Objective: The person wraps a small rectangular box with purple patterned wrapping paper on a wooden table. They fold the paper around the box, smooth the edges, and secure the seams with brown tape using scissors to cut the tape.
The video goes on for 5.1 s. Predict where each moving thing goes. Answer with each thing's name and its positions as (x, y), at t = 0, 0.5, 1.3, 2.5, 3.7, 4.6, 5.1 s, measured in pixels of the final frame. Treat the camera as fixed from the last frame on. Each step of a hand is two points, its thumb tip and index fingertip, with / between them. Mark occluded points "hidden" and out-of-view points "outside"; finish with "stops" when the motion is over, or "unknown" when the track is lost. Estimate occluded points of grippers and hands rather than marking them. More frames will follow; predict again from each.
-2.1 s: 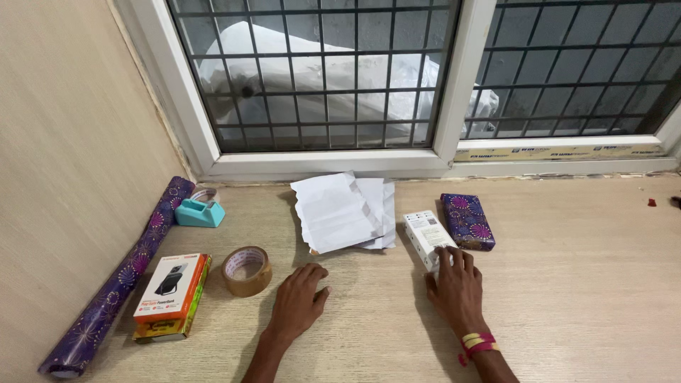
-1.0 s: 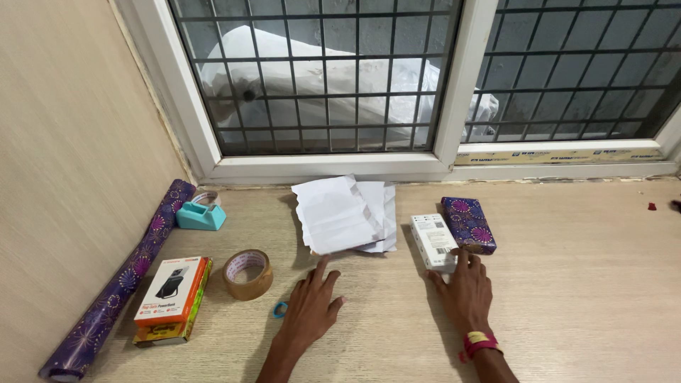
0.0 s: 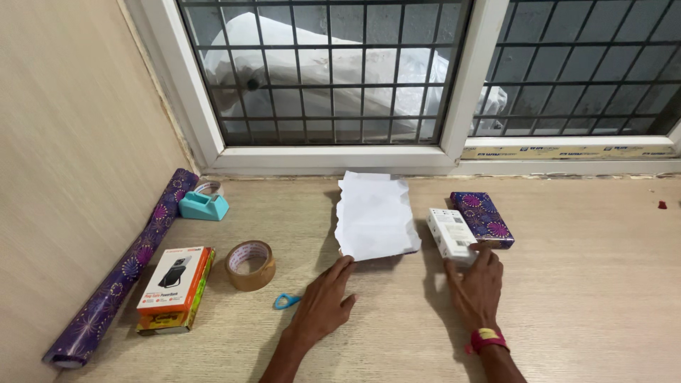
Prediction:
white smartwatch box: (452, 236) (446, 222) (391, 274) (382, 278) (370, 271) (370, 278) (370, 279)
large wrapping paper sheet, white back: (376, 219) (400, 235) (407, 237) (413, 239) (380, 255) (386, 260) (386, 260)
left hand: (356, 297)/(351, 263) (367, 316)/(369, 278) (352, 291)/(347, 263) (354, 283)/(341, 258) (338, 279)/(330, 261) (344, 274)/(337, 267) (346, 275)/(338, 266)
right hand: (445, 261)/(475, 247) (480, 252)/(468, 239) (429, 287)/(419, 266) (404, 298)/(420, 267) (407, 319)/(401, 298) (405, 366)/(399, 346) (410, 376)/(400, 342)

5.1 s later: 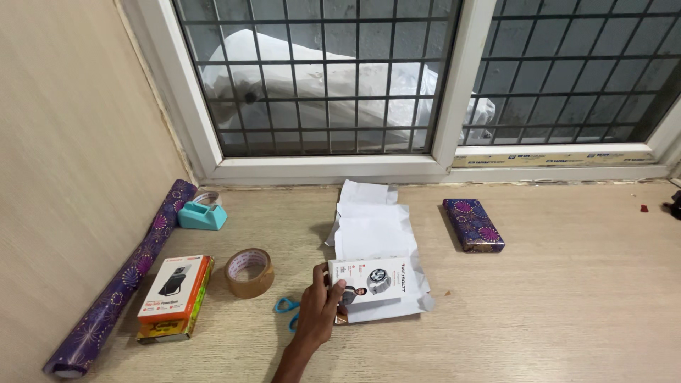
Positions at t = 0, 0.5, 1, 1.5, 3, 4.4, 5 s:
white smartwatch box: (367, 281) (376, 283) (372, 294) (381, 291) (390, 266) (388, 292) (387, 287)
white and black earbuds box: hidden (406, 365) (379, 350) (367, 346) (215, 315) stops
left hand: (343, 277)/(335, 269) (350, 283)/(333, 259) (363, 334)/(354, 275) outside/(370, 325) (356, 306)/(335, 262) (367, 324)/(350, 265) (350, 309)/(349, 265)
right hand: (408, 377)/(397, 343) (406, 371)/(383, 329) (377, 310)/(382, 275) (399, 294)/(406, 263) (416, 278)/(423, 257) (399, 312)/(419, 259) (409, 310)/(419, 266)

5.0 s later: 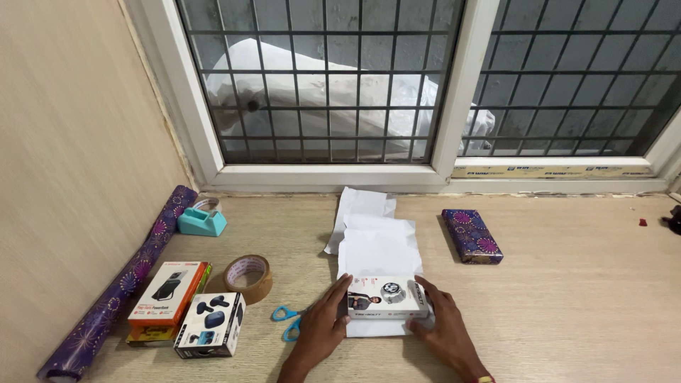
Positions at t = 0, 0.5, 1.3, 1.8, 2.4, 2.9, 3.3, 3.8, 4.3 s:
white smartwatch box: (386, 298) (384, 303) (385, 308) (391, 300) (451, 271) (486, 271) (472, 270) (405, 300) (382, 301)
left hand: (348, 320)/(348, 275) (369, 350)/(357, 287) (371, 341)/(360, 291) (370, 336)/(361, 286) (367, 338)/(363, 316) (362, 325)/(362, 320) (358, 321)/(358, 314) (355, 323)/(354, 313) (359, 332)/(352, 293)
right hand: (408, 322)/(418, 277) (396, 351)/(408, 282) (396, 334)/(401, 293) (410, 307)/(417, 286) (501, 287)/(467, 284) (527, 302)/(489, 286) (520, 297)/(482, 287) (435, 296)/(433, 278) (402, 313)/(405, 287)

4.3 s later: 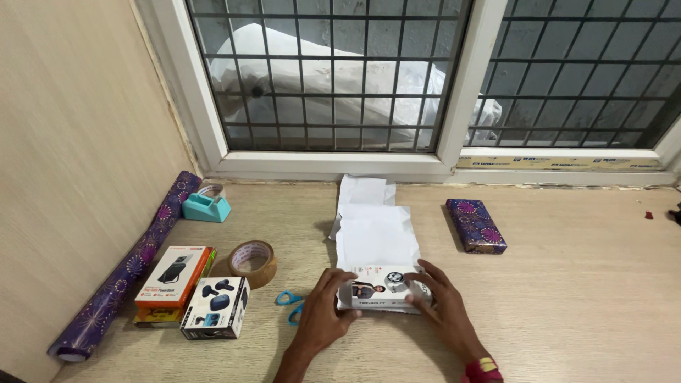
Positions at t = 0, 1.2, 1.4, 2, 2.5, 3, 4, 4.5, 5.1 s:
white smartwatch box: (383, 288) (371, 288) (372, 285) (406, 297) (396, 242) (403, 231) (434, 245) (410, 286) (467, 252)
large wrapping paper sheet, white back: (378, 259) (370, 262) (372, 260) (406, 283) (400, 284) (397, 282) (409, 307) (412, 326) (421, 315)
left hand: (360, 318)/(354, 281) (347, 278)/(335, 264) (351, 283)/(337, 262) (366, 329)/(369, 297) (367, 330)/(377, 316) (363, 336)/(373, 320) (351, 323)/(364, 309) (343, 318)/(366, 311) (353, 320)/(366, 302)
right hand: (403, 300)/(406, 275) (398, 312)/(412, 274) (396, 311)/(415, 269) (381, 297)/(375, 270) (370, 237)/(368, 222) (378, 226)/(386, 217) (420, 271)/(424, 229) (405, 316)/(385, 264) (454, 268)/(460, 232)

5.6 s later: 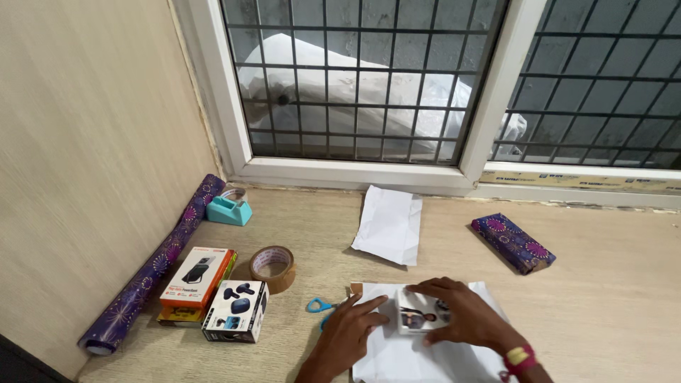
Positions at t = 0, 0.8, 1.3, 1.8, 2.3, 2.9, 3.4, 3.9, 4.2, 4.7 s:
white smartwatch box: (434, 310) (441, 308) (442, 322) (442, 351) (437, 337) (426, 330) (429, 323) (428, 313) (455, 288) (414, 316)
large wrapping paper sheet, white back: (431, 338) (434, 339) (423, 339) (422, 337) (420, 321) (414, 313) (414, 308) (409, 291) (429, 303) (453, 315)
left hand: (367, 329)/(383, 325) (380, 329)/(380, 316) (378, 316)/(363, 287) (351, 302)/(347, 287) (395, 341)/(386, 303) (404, 359)/(406, 325) (371, 315)/(362, 283) (372, 330)/(370, 309) (383, 342)/(394, 327) (382, 354)/(380, 303)
right hand: (426, 349)/(410, 286) (460, 333)/(453, 288) (454, 342)/(454, 300) (471, 367)/(465, 330) (448, 353)/(452, 318) (446, 333)/(441, 310) (454, 333)/(455, 321) (438, 338)/(442, 286) (459, 318)/(474, 278) (423, 351)/(424, 299)

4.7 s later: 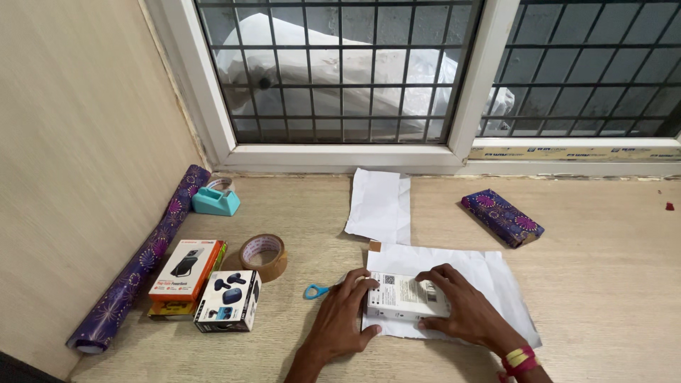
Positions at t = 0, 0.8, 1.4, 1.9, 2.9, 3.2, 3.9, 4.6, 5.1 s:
white smartwatch box: (409, 297) (412, 303) (466, 272) (423, 287) (582, 280) (582, 282) (487, 292) (425, 306) (433, 310)
large wrapping paper sheet, white back: (447, 294) (447, 290) (457, 297) (453, 301) (450, 302) (450, 302) (454, 301) (419, 295) (420, 286)
left hand: (379, 336)/(375, 287) (385, 340)/(381, 291) (393, 344)/(388, 326) (390, 343)/(385, 301) (394, 350)/(387, 305) (396, 352)/(387, 305) (390, 336)/(382, 309) (392, 322)/(373, 288) (376, 307)/(368, 282)
right hand: (419, 330)/(419, 280) (425, 339)/(418, 287) (454, 300)/(490, 275) (418, 318)/(429, 278) (564, 307)/(594, 281) (568, 306)/(596, 283) (508, 325)/(496, 282) (434, 343)/(440, 304) (458, 342)/(451, 300)

